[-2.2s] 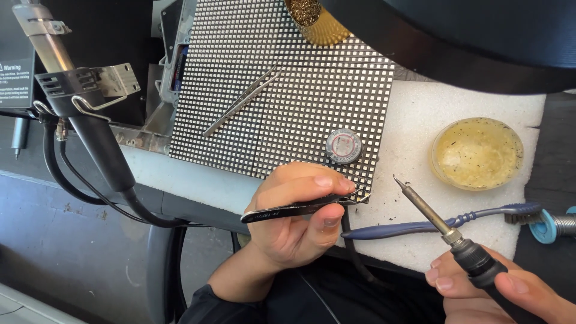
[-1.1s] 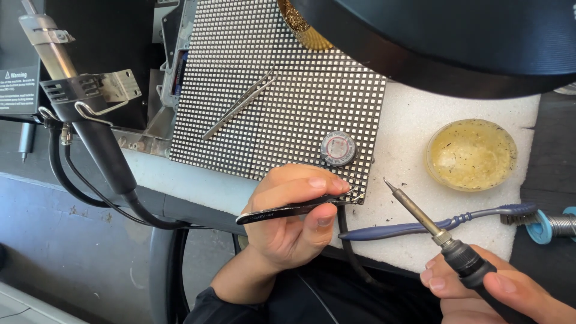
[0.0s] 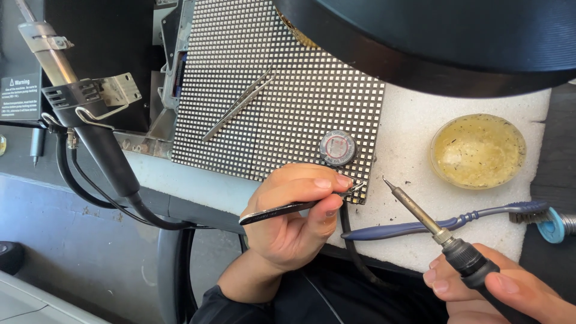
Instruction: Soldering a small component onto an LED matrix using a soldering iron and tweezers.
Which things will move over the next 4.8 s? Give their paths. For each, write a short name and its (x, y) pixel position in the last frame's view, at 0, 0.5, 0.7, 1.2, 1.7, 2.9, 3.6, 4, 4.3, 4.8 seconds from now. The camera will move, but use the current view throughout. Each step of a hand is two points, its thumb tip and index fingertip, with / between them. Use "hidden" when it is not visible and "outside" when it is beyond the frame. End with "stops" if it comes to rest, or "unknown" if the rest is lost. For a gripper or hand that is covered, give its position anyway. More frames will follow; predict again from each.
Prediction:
black tweezers: (300, 206) (301, 207) (301, 207) (300, 212) (301, 215) (291, 211) (295, 220) (297, 220) (294, 221) (94, 281)
soldering iron: (462, 257) (460, 255) (458, 256) (458, 258) (459, 258) (461, 260) (459, 260) (458, 260) (463, 259) (487, 241)
left hand: (331, 200)/(323, 188) (335, 201)/(325, 193) (335, 202)/(328, 190) (332, 202)/(324, 192) (335, 205)/(328, 193) (324, 204)/(317, 192) (337, 214)/(327, 201) (340, 216)/(329, 202) (333, 222)/(320, 202) (176, 215)/(172, 198)
right hand: (486, 275)/(425, 281) (490, 277)/(427, 284) (486, 277)/(423, 280) (488, 278)/(425, 282) (485, 278)/(423, 282) (486, 275)/(424, 277) (484, 277)/(422, 281) (484, 276)/(424, 281) (486, 275)/(424, 280) (497, 313)/(480, 272)

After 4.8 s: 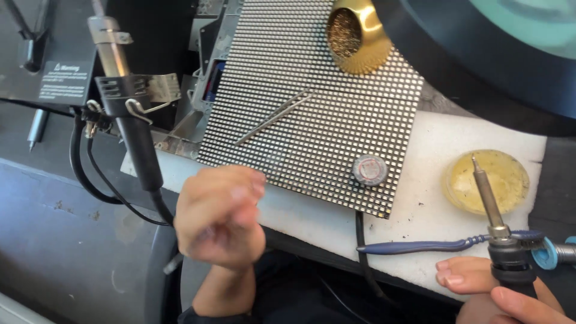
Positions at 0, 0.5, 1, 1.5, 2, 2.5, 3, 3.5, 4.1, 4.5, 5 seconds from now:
black tweezers: (178, 258) (207, 156) (327, 155) (344, 138) (298, 150) (285, 213) (299, 213) (311, 212) stops
soldering iron: (507, 257) (447, 228) (421, 193) (419, 196) (413, 192) (406, 183) (401, 183) (400, 184) (399, 185) (398, 186) (394, 196)
small round tin: (369, 170) (369, 170) (373, 178) (390, 185) (398, 177) stops
left hand: (251, 205)/(248, 189) (240, 163)/(243, 149) (333, 184)/(341, 164) (360, 193)/(354, 165) (322, 210)/(325, 156) (307, 220)/(304, 207) (296, 221)/(310, 224) (315, 217)/(315, 222) (313, 219)/(315, 222) (313, 217)/(313, 222) (310, 219)/(308, 224)
right hand: (515, 321)/(500, 284) (430, 257)/(455, 249) (388, 230)/(417, 217) (383, 230)/(412, 218) (383, 220)/(408, 215) (378, 215)/(406, 208) (379, 214)/(403, 208) (380, 213)/(407, 208) (381, 215)/(407, 207) (375, 218)/(407, 211) (398, 224)/(418, 223)

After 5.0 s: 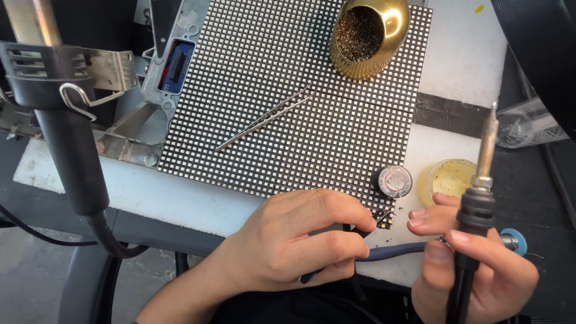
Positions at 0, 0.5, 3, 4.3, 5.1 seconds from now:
black tweezers: (356, 236) (333, 245) hidden outside (365, 228)
soldering iron: (475, 216) (503, 244) hidden hidden hidden
silver tweezers: (265, 121) (265, 121) (265, 121) outside (561, 273)
left hand: (359, 242)/(360, 249) (339, 256)/(341, 256) (118, 51)/(144, 42) outside (404, 249)/(400, 216)
right hand: (440, 238)/(466, 238) (466, 268)/(489, 259) unknown

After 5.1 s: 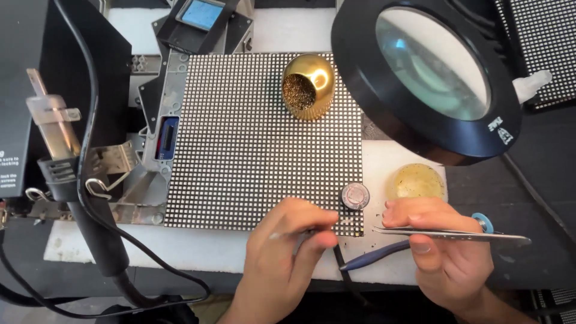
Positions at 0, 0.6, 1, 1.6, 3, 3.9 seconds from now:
black tweezers: (306, 231) (309, 221) (316, 219) (321, 218) (325, 226) (330, 222)
silver tweezers: (453, 235) (415, 235) (414, 236) (416, 237) (425, 239) (430, 234)
left hand: (331, 240)/(332, 218) (327, 219)/(322, 212) (333, 218)/(324, 212) (339, 215)/(330, 210) (346, 222)/(340, 216) (350, 219)/(345, 211)
right hand: (417, 239)/(415, 221) (396, 240)/(391, 221) (394, 241)/(387, 223) (395, 242)/(388, 226) (399, 243)/(394, 229) (404, 236)/(398, 224)

